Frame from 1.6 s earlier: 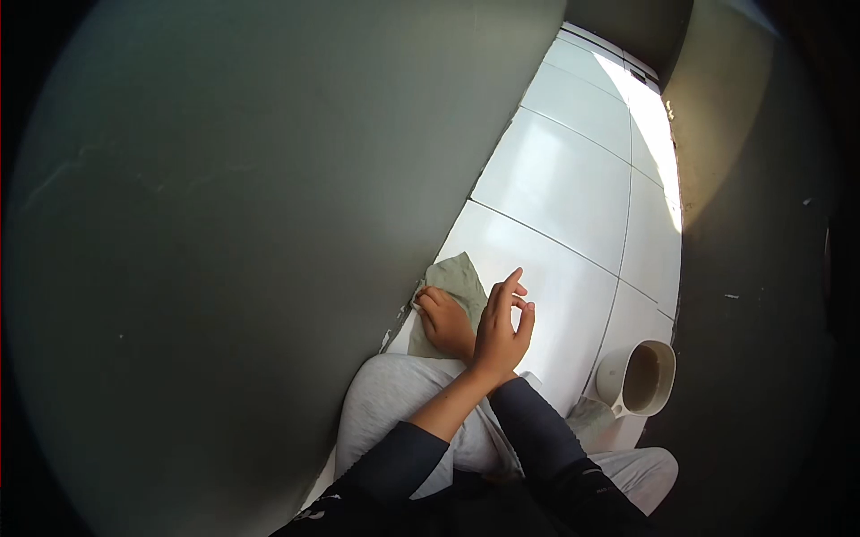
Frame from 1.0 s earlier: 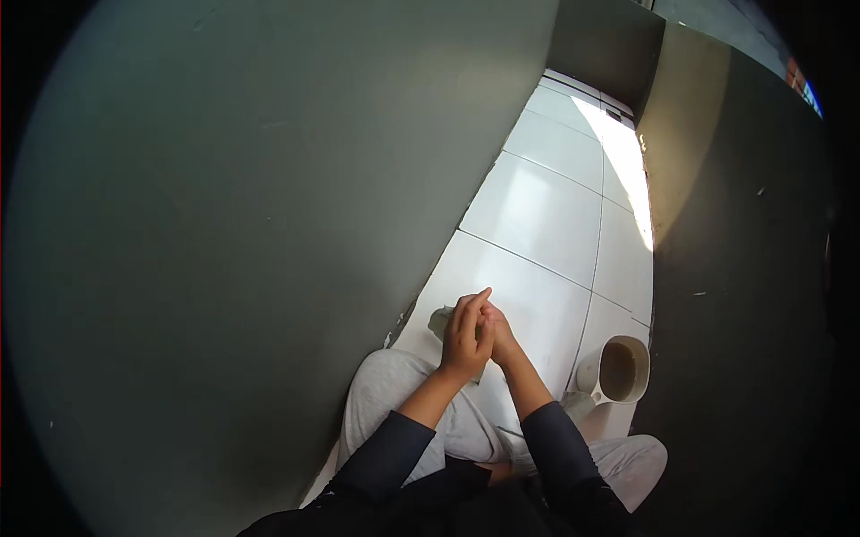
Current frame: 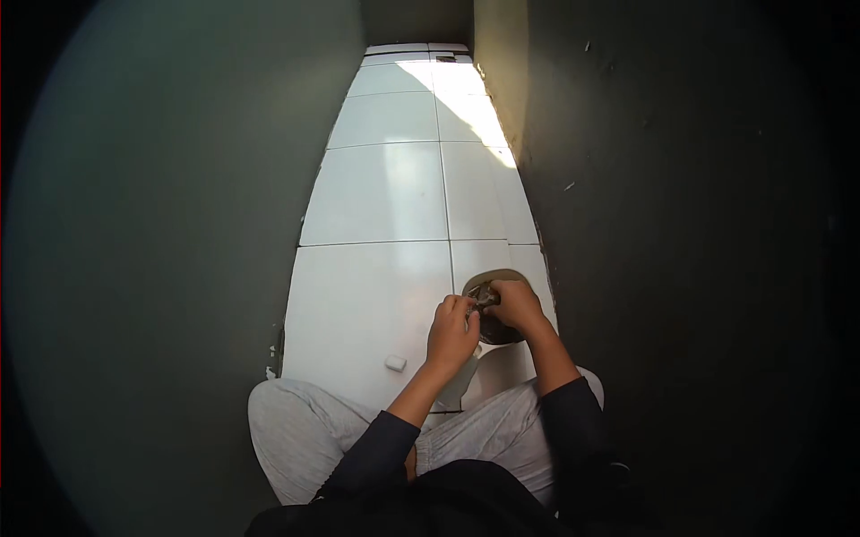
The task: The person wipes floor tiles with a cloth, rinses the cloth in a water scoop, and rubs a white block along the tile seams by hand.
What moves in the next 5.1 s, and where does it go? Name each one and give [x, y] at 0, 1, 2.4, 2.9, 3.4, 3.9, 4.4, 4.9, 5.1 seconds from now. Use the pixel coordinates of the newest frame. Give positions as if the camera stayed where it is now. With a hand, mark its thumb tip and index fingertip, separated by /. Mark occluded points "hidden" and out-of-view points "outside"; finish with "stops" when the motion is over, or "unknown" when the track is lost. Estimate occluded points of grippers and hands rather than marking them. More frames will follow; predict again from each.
gray-green cleaning cloth: [485, 297] [487, 298] [502, 282] [504, 285] [502, 290] [506, 294] [510, 289] [513, 284] [510, 280]
left hand: [474, 314]/[471, 302] [488, 313]/[482, 286] [504, 303]/[500, 287] [497, 318]/[495, 301] [498, 332]/[491, 314] [494, 348]/[483, 328] [491, 366]/[463, 342] [423, 371]/[405, 354] [387, 370]/[378, 356]
right hand: [488, 310]/[493, 295] [491, 307]/[492, 305] [503, 271]/[501, 273] [485, 281]/[492, 282] [483, 276]/[493, 301] [493, 282]/[494, 302] [497, 274]/[501, 299] [495, 271]/[504, 288] [495, 273]/[505, 270]

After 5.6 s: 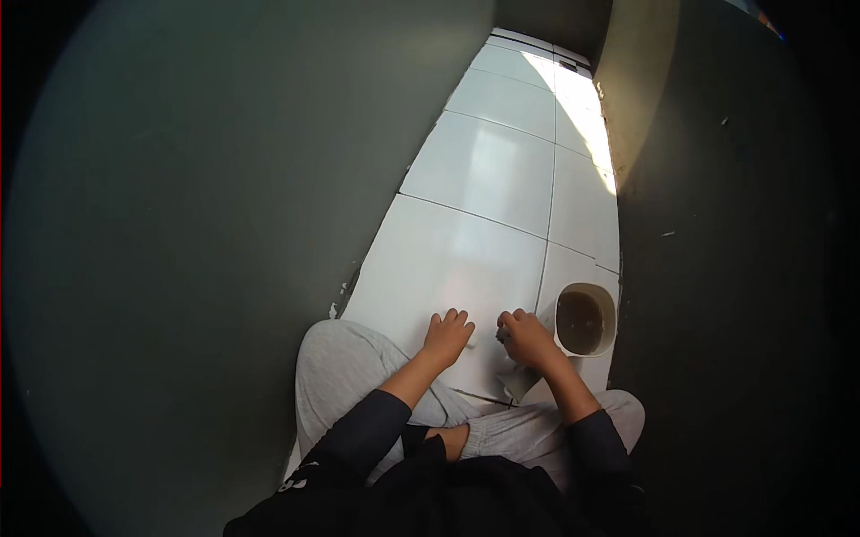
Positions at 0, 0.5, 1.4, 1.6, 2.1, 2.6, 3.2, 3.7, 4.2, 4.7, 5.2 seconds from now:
gray-green cleaning cloth: [504, 334] [493, 333] [471, 331] stops
small white block: [469, 342] [492, 319] [491, 221] [473, 217] [589, 304] [564, 317] [548, 315] [556, 307] [396, 304] [344, 316] [338, 330]
white water scoop with wrapped handle: [582, 320] [582, 320] [582, 320] [582, 320] [582, 320] [581, 317] [557, 311] stops
left hand: [457, 338]/[465, 329] [481, 337]/[477, 298] [265, 364]/[231, 311] [270, 367]/[235, 316] [379, 331]/[367, 306] [541, 368]/[532, 354] [514, 362]/[508, 352] [508, 374]/[496, 331] [388, 373]/[382, 371] [375, 369]/[372, 369] [383, 352]/[377, 361]
right hand: [506, 344]/[502, 322] [489, 328]/[490, 309] [489, 232]/[497, 214] [474, 226]/[475, 209] [583, 315]/[584, 297] [559, 330]/[561, 307] [548, 332]/[542, 306] [557, 317]/[561, 296] [395, 313]/[396, 297] [348, 327]/[342, 316] [340, 338]/[337, 332]

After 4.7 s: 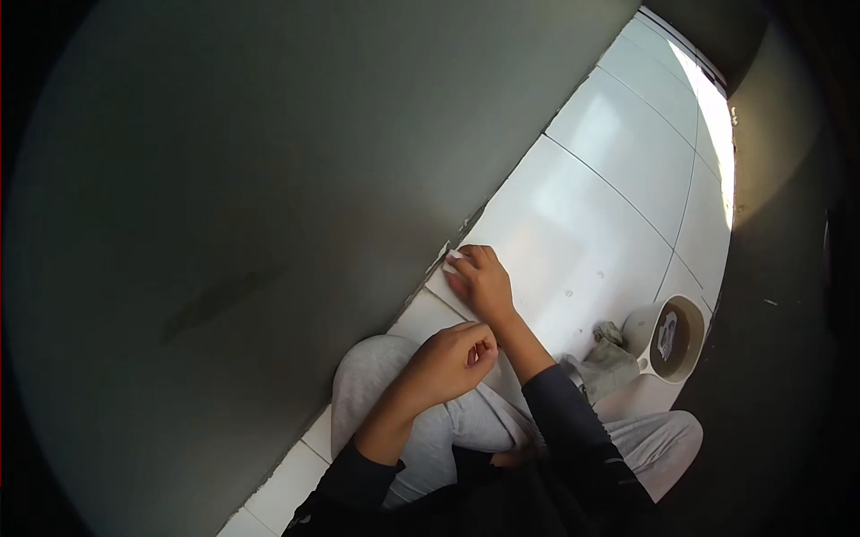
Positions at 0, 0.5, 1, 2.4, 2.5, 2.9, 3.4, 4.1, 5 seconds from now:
small white block: [453, 260] [439, 275] [471, 265] [434, 282] [449, 266] [439, 274] [449, 263] [431, 282] [468, 261]
left hand: [494, 353]/[489, 350] [515, 335]/[501, 343] [516, 344]/[503, 349] [518, 332]/[506, 337] [517, 335]/[503, 341] [516, 333]/[505, 336] [514, 327]/[502, 335] stops
right hand: [453, 276]/[451, 260] [438, 286]/[436, 278] [480, 268]/[477, 247] [429, 295]/[437, 272] [444, 277]/[455, 253] [434, 285]/[445, 258] [443, 275]/[456, 245] [427, 295]/[437, 267] [467, 265]/[477, 255]

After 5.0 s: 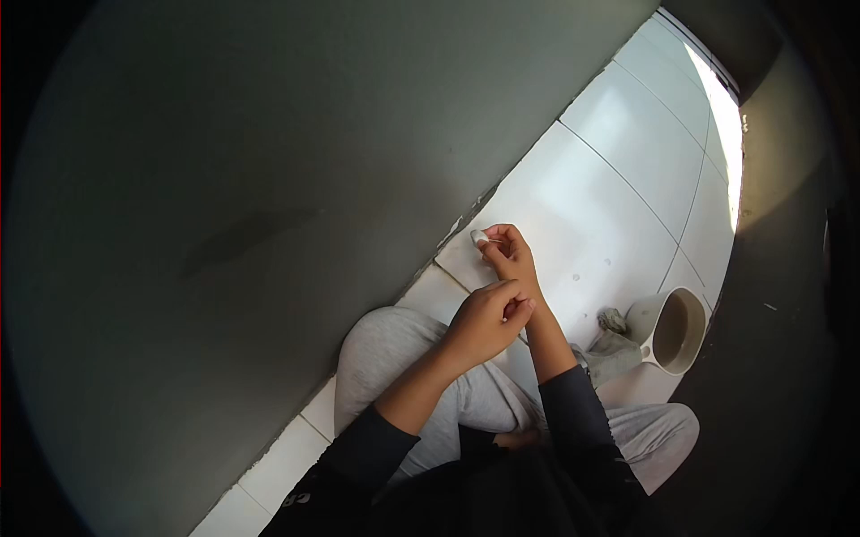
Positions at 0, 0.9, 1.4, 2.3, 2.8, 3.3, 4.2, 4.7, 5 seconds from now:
small white block: [480, 238] [440, 260] [447, 249] [439, 260] [448, 249] [528, 253] [508, 281] [442, 269] [442, 260]
left hand: [531, 302]/[519, 306] [530, 303]/[520, 307] [530, 305]/[515, 310] [534, 304]/[520, 308] [530, 302]/[519, 306] [525, 297]/[515, 303] [503, 327]/[509, 330] [508, 296]/[515, 306] [520, 298]/[526, 305]
right hand: [479, 242]/[489, 233] [439, 272]/[439, 257] [444, 263]/[447, 247] [437, 272]/[438, 258] [446, 259]/[448, 245] [545, 254]/[531, 247] [509, 283]/[510, 269] [446, 277]/[450, 257] [441, 271]/[440, 256]

